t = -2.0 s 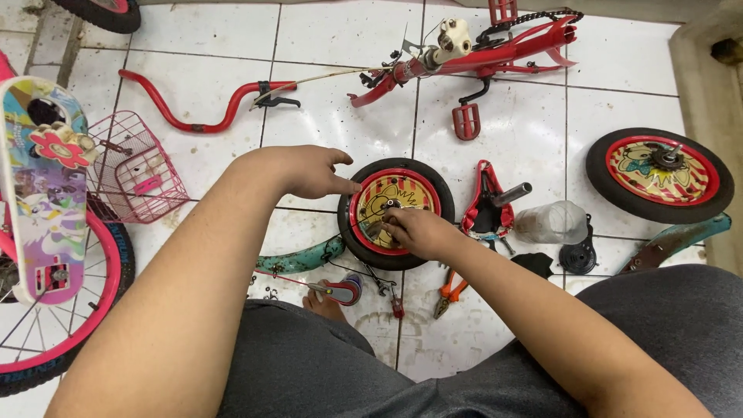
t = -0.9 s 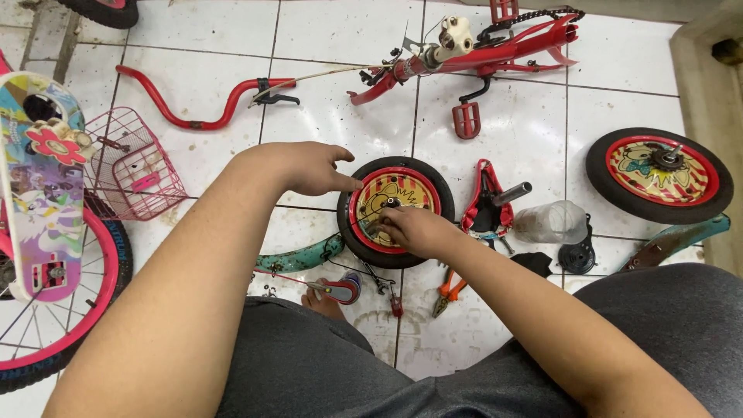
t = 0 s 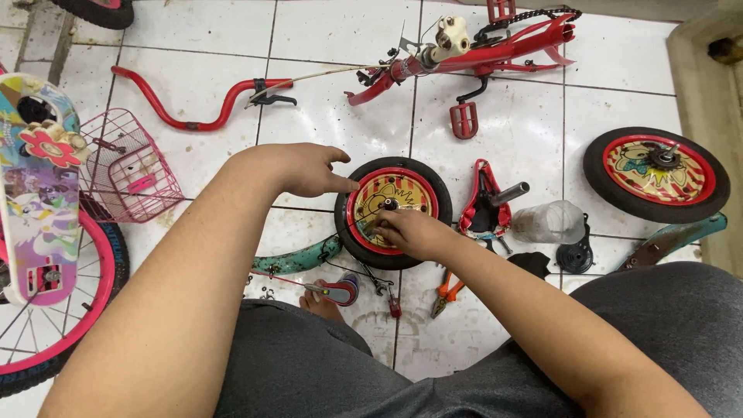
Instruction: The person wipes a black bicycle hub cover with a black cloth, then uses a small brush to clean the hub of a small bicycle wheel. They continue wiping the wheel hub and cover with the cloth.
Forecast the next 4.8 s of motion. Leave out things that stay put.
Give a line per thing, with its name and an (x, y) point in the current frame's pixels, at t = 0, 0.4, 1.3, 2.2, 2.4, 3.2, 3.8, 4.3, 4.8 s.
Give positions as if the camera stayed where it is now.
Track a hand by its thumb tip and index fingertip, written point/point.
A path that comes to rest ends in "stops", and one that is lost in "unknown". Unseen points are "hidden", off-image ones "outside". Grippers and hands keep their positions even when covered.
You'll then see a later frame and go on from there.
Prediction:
small wooden-handled brush: (375, 226) (375, 227) (374, 224) (369, 200) (363, 205) (363, 201) (359, 204) (393, 194) (501, 179)
right hand: (381, 229)/(379, 228) (381, 228)/(379, 227) (382, 222)/(382, 221) (368, 196)/(364, 193) (362, 207)/(357, 203) (361, 200)/(359, 197) (358, 206)/(357, 201) (390, 182)/(387, 178) (539, 158)/(525, 160)

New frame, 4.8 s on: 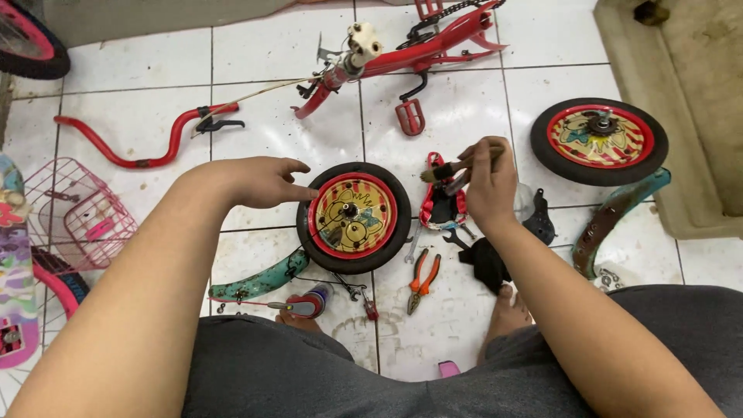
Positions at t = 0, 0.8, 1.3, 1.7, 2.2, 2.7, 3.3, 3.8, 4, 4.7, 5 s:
small wooden-handled brush: (455, 166) (501, 205) (499, 208) (506, 195) (507, 201) (505, 204) (504, 201) (524, 179) (501, 173) (345, 206) (344, 208)
left hand: (312, 195)/(299, 174) (324, 191)/(307, 169) (322, 191)/(302, 169) (323, 189)/(305, 167) (324, 190)/(306, 168) (324, 190)/(306, 168) (322, 190)/(305, 169) (321, 189)/(302, 168) (322, 189)/(304, 167) (298, 190)/(282, 173) (296, 193)/(281, 176)
right hand: (485, 140)/(474, 145) (492, 204)/(493, 200) (499, 206)/(502, 206) (512, 183)/(515, 188) (516, 185)/(515, 191) (515, 185)/(512, 190) (506, 186)/(505, 191) (526, 159)/(525, 168) (518, 147)/(513, 152) (345, 200)/(344, 197) (346, 200)/(345, 196)

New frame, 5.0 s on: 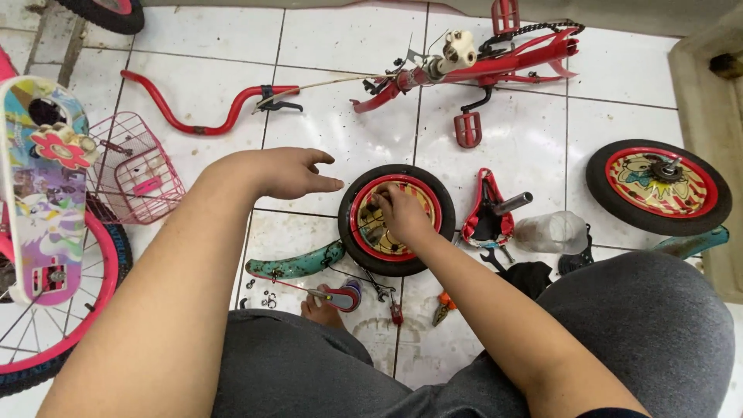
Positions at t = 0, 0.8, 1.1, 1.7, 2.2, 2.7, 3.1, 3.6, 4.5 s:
small wooden-handled brush: (375, 204) (380, 198) (400, 183) (405, 181) (429, 194) (428, 201) (430, 200) (399, 218) (384, 229)
right hand: (379, 197)/(377, 192) (380, 194)/(376, 191) (399, 181)/(398, 177) (402, 181)/(403, 179) (428, 179)/(429, 181) (429, 187)/(428, 186) (433, 185)/(432, 184) (400, 208)/(399, 206) (385, 222)/(384, 219)

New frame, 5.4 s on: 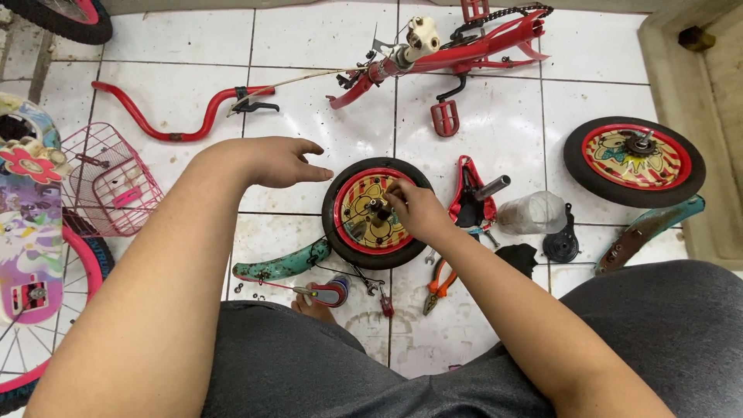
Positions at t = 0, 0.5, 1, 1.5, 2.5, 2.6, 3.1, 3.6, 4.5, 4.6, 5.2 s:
small wooden-handled brush: (389, 206) (394, 192) (393, 192) (398, 188) (396, 183) (396, 185) (390, 198) (369, 220) (391, 192) stops
right hand: (391, 196)/(389, 194) (397, 179)/(398, 176) (396, 180)/(395, 176) (403, 176)/(403, 175) (404, 174)/(404, 173) (406, 175)/(406, 174) (394, 186)/(391, 184) (381, 216)/(378, 211) (398, 187)/(397, 183) (401, 182)/(398, 181) (404, 177)/(405, 178)

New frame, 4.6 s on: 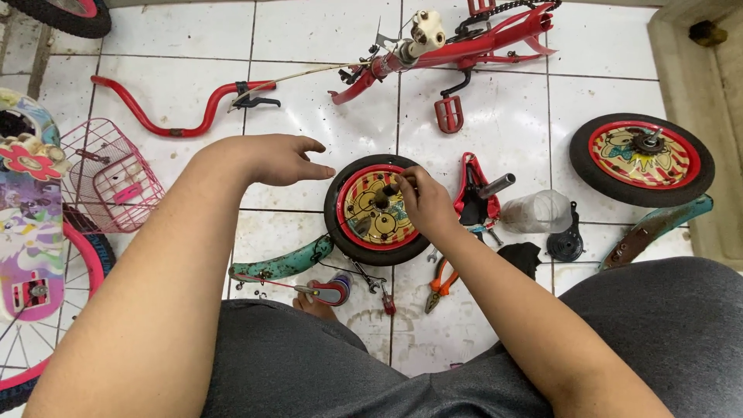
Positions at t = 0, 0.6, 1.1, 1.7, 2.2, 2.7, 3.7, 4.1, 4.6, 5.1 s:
small wooden-handled brush: (396, 187) (398, 189) (405, 186) (400, 189) (402, 182) (401, 188) (554, 187) (528, 214) (538, 213) (549, 211)
small bicycle wheel with red rim and yellow cartoon cover: (382, 210) (382, 210) (382, 210) (382, 210) (382, 210) (382, 210) (382, 210) (389, 217) (391, 220) (409, 205)
left hand: (329, 173)/(310, 152) (326, 175)/(308, 153) (327, 174)/(309, 154) (325, 173)/(308, 152) (327, 173)/(309, 153) (327, 173)/(310, 153) (330, 171)/(313, 151) (363, 184)/(342, 161) (386, 226)/(374, 203) (425, 254)/(413, 244)
right hand: (403, 179)/(400, 178) (405, 174)/(406, 176) (413, 171)/(412, 175) (405, 175)/(408, 175) (410, 170)/(409, 173) (406, 173)/(407, 175) (607, 174)/(602, 171) (537, 211)/(540, 205) (542, 207)/(548, 197) (500, 278)/(492, 251)

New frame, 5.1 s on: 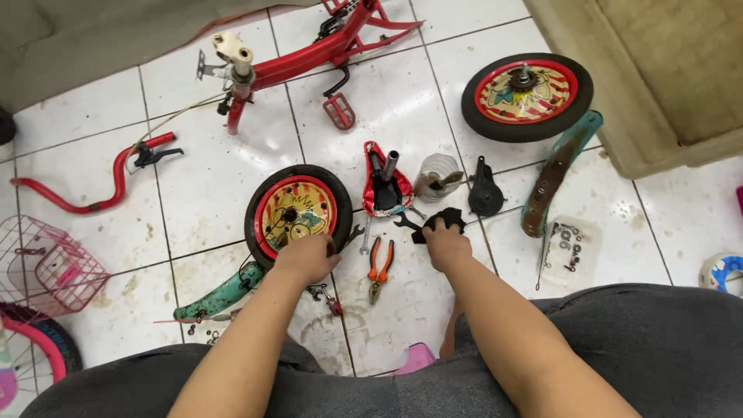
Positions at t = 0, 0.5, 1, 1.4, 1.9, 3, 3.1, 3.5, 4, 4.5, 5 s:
black cloth: (442, 223) (436, 248) (333, 226) (326, 236) (325, 231) (311, 224) (311, 235) (305, 206) (305, 221) (303, 196) (304, 199)
small bicycle wheel with red rim and yellow cartoon cover: (298, 217) (302, 222) (301, 219) (307, 226) (299, 225) (298, 220) (299, 222) (288, 221) (281, 217) stops
left hand: (335, 258)/(329, 251) (331, 248)/(318, 260) (316, 250)/(331, 263) (304, 266)/(327, 259) (299, 266)/(316, 270) (293, 260)/(307, 268) (295, 262)/(308, 269) (284, 255)/(294, 267) (279, 246)/(288, 260) (289, 247)/(293, 260) (282, 242)/(280, 257)
right hand: (441, 256)/(429, 232) (417, 239)/(422, 238) (339, 234)/(340, 216) (323, 268)/(313, 261) (322, 261)/(315, 256) (326, 241)/(315, 225) (324, 257)/(307, 240) (323, 213)/(320, 191) (323, 233)/(304, 216) (318, 207)/(310, 189) (329, 215)/(316, 191)

